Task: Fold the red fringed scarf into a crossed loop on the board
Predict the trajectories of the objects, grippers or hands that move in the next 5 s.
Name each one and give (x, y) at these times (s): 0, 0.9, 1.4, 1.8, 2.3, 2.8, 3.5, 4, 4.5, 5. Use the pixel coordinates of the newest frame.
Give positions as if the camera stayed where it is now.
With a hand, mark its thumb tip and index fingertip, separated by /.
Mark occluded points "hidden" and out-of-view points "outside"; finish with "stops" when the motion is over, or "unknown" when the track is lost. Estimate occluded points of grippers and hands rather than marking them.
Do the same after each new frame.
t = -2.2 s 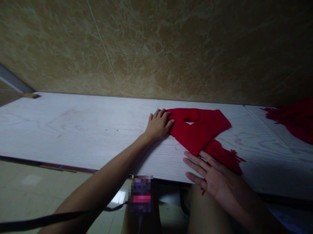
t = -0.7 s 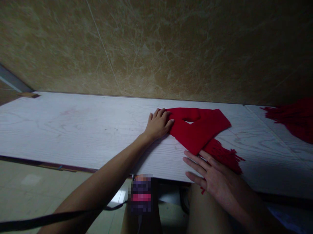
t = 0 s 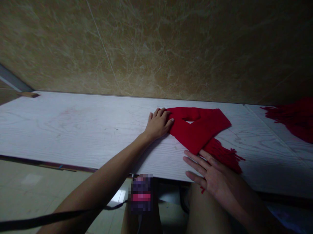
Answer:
left hand: (172, 119)/(171, 114) (172, 119)/(171, 113) (175, 117)/(175, 113) (197, 124)/(188, 125) (197, 125)/(193, 126) (193, 120)/(192, 118) (194, 121)/(194, 119) stops
right hand: (207, 157)/(196, 150) (210, 159)/(197, 150) (231, 148)/(223, 141) (203, 139)/(210, 142) (202, 146)/(204, 144) (192, 150)/(190, 142) (190, 151)/(189, 143) (188, 150)/(187, 142) stops

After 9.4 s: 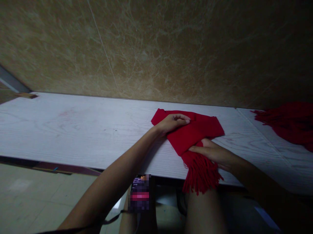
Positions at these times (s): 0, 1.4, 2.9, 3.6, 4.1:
left hand: (189, 123)/(190, 121) (191, 123)/(190, 121) (190, 122)/(190, 121) (171, 114)/(170, 115) (171, 116)/(172, 112)
right hand: (185, 152)/(183, 140) (185, 151)/(183, 139) (184, 149)/(183, 139) (185, 146)/(185, 143) (185, 145)/(184, 142)

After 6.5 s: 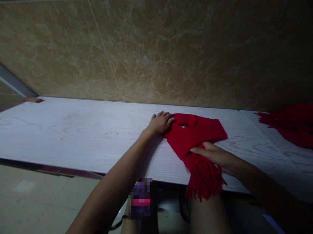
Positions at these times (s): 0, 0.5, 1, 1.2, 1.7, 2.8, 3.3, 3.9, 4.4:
right hand: (186, 149)/(185, 146) (187, 149)/(187, 146) (187, 149)/(185, 146) (187, 149)/(185, 146) (186, 150)/(185, 146) (185, 150)/(185, 146) (192, 153)/(192, 156) (212, 112)/(216, 117) (204, 111)/(203, 107)

